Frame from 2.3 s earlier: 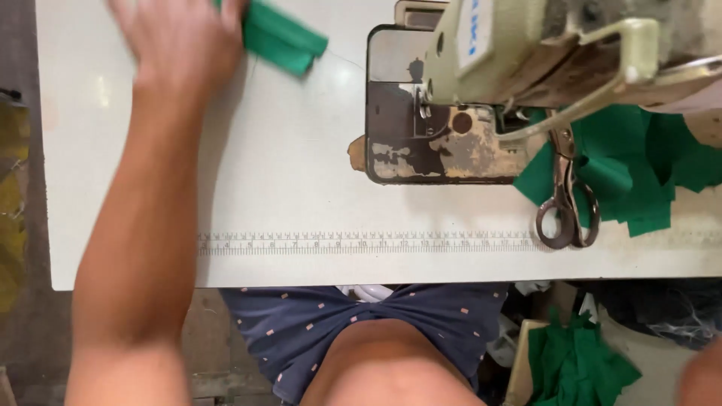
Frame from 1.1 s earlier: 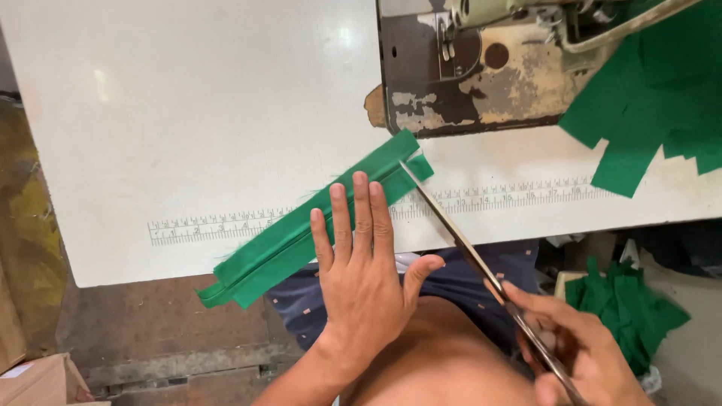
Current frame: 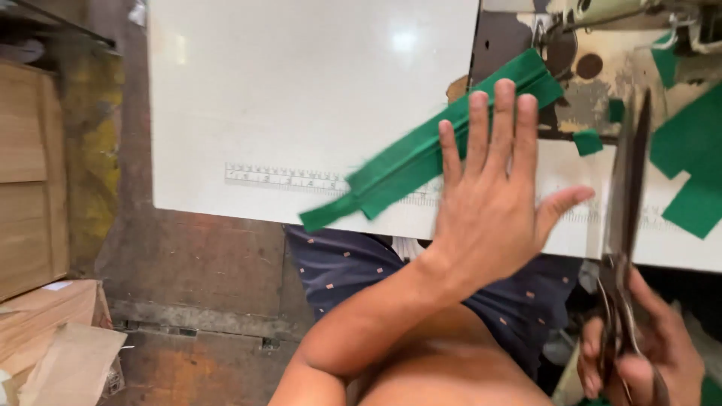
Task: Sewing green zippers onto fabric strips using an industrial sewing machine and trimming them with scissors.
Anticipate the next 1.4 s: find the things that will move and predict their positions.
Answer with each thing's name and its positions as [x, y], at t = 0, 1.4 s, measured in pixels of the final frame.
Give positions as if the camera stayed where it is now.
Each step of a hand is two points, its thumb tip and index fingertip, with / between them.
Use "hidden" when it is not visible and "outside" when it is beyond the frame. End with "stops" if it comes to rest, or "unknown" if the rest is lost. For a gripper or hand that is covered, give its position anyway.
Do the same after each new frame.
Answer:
large metal scissors: [617, 259] [662, 147]
green zipper with sewn fabric panels: [431, 147] [374, 141]
left hand: [586, 201]/[525, 108] [304, 195]/[304, 203]
right hand: [626, 356]/[634, 273] [633, 202]/[682, 140]

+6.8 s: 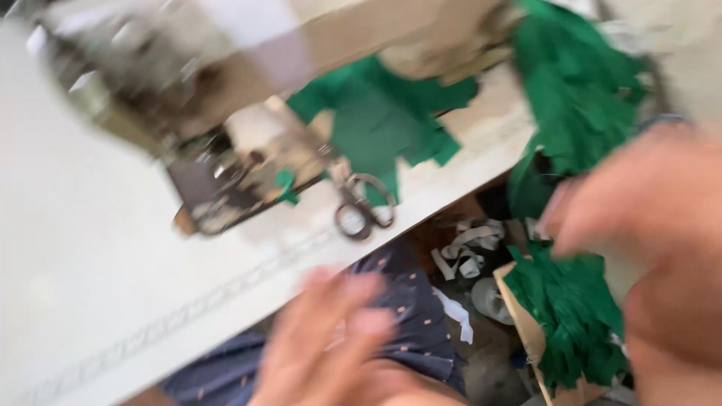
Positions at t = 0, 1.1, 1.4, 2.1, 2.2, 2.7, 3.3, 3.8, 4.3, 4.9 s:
narrow green zipper: hidden [181, 277] [160, 283] [145, 273] stops
green fabric strip: hidden hidden hidden [327, 195] [311, 273] [261, 330] [209, 326] [263, 347] [251, 373] [241, 351]
left hand: [406, 359]/[363, 278] [147, 312]/[112, 261] [160, 312]/[122, 278] [321, 280]/[350, 248] [287, 244]/[306, 214] [273, 329]/[228, 268] [211, 340]/[193, 334] [174, 371]/[151, 348] [205, 382]/[230, 368] [219, 381]/[205, 334]

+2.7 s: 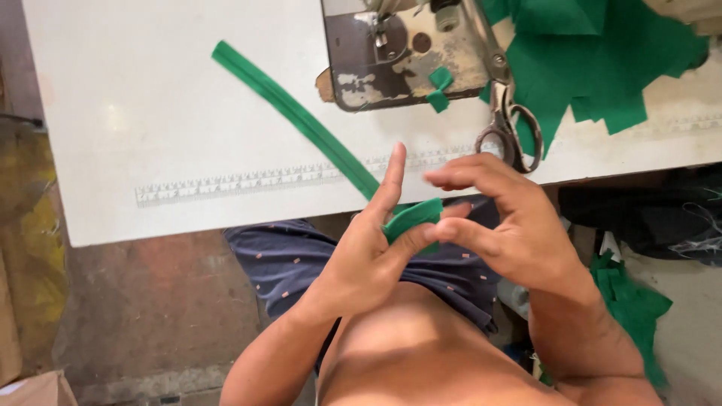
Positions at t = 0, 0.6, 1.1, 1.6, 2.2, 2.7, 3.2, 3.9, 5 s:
narrow green zipper: [305, 118] [305, 118] [305, 118] [305, 118] [305, 118] [305, 118] [305, 118] [305, 118] [316, 130]
green fabric strip: [414, 220] [395, 191] [411, 237] [417, 254] [412, 230] [399, 239] [398, 237] [374, 209] [313, 161]
left hand: [432, 225]/[401, 146] [390, 205]/[377, 191] [371, 216]/[367, 183] [398, 240]/[423, 239] [405, 246]/[409, 196] [404, 224]/[405, 224] [373, 202]/[384, 197] [317, 136]/[314, 148] [271, 100]/[260, 105]
right hand: [440, 222]/[437, 182] [407, 202]/[409, 182] [411, 213]/[410, 200] [417, 234]/[412, 196] [418, 229]/[415, 216] [411, 227]/[414, 224] [405, 220]/[406, 214] [403, 254]/[398, 251] [370, 247]/[352, 218]

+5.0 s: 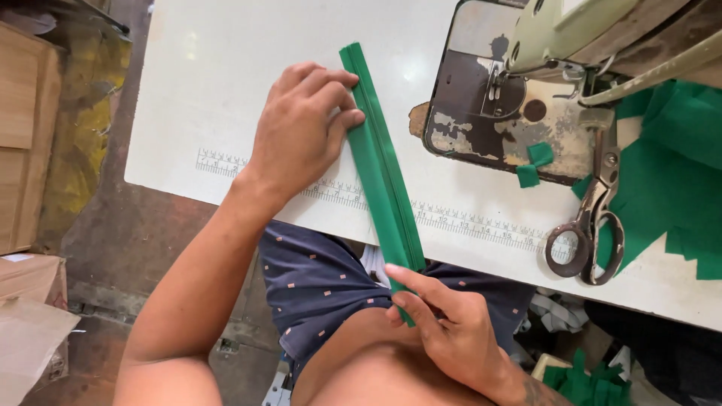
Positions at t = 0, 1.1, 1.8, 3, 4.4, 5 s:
narrow green zipper: [389, 158] [386, 150] [383, 146] [467, 177] stops
green fabric strip: [377, 192] [379, 183] [382, 185] [448, 176] [448, 178] [453, 169]
left hand: [358, 114]/[346, 115] [358, 108]/[349, 108] [368, 120]/[350, 110] [457, 161]/[459, 124] [459, 174]/[461, 114] [457, 175]/[463, 109]
right hand: [401, 300]/[395, 264] [413, 289]/[406, 261] [418, 289]/[413, 261] [437, 210]/[455, 156] [431, 211]/[451, 153] [431, 208]/[453, 148]

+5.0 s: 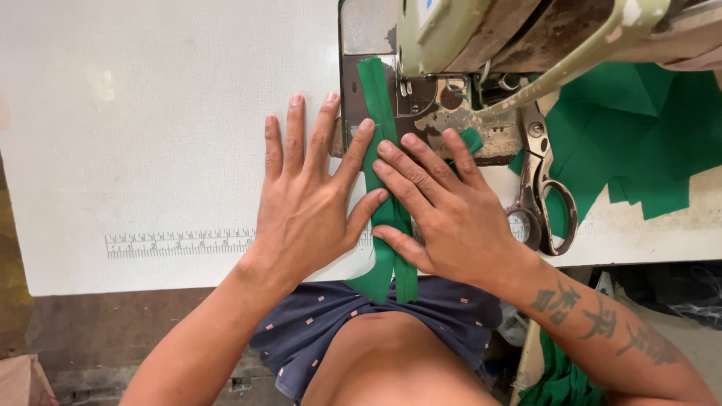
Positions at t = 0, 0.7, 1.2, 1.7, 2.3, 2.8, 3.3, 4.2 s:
narrow green zipper: [398, 197] [414, 170] [414, 165] [416, 159] stops
green fabric strip: [381, 184] [396, 182] [396, 181] [397, 179] [400, 176] [397, 161] stops
left hand: [387, 189]/[372, 119] [405, 159]/[398, 106] [404, 166]/[397, 110] [407, 156]/[398, 104] [407, 161]/[407, 100] [409, 174]/[414, 122] stops
right hand: [372, 228]/[375, 162] [382, 200]/[398, 126] [382, 197]/[401, 123] [384, 191]/[401, 118] [386, 192]/[405, 118] [456, 93]/[436, 79] [568, 113]/[591, 99] [587, 137]/[615, 106]

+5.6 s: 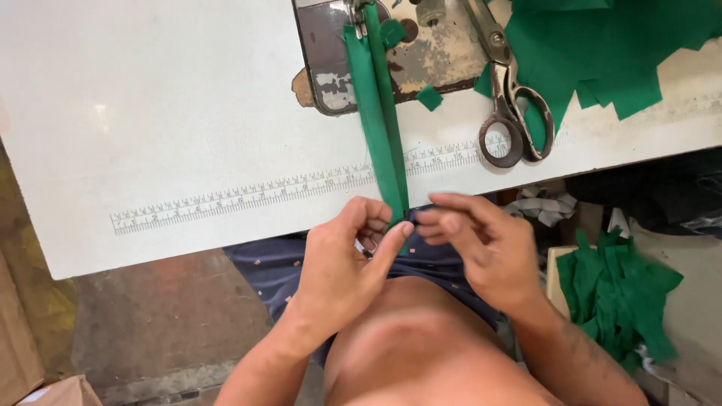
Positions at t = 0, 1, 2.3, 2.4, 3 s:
narrow green zipper: [391, 101] [391, 95] [385, 86] [384, 85] [379, 58]
green fabric strip: [375, 126] [383, 128] [377, 127] [377, 130] [369, 104]
left hand: [406, 231]/[389, 226] [383, 132]/[376, 93] [398, 162]/[373, 97] [398, 162]/[374, 96] [388, 135]/[361, 68]
right hand: [447, 219]/[435, 200] [396, 229]/[408, 242] [387, 182]/[378, 120] [384, 182]/[377, 122] [380, 158]/[368, 95]

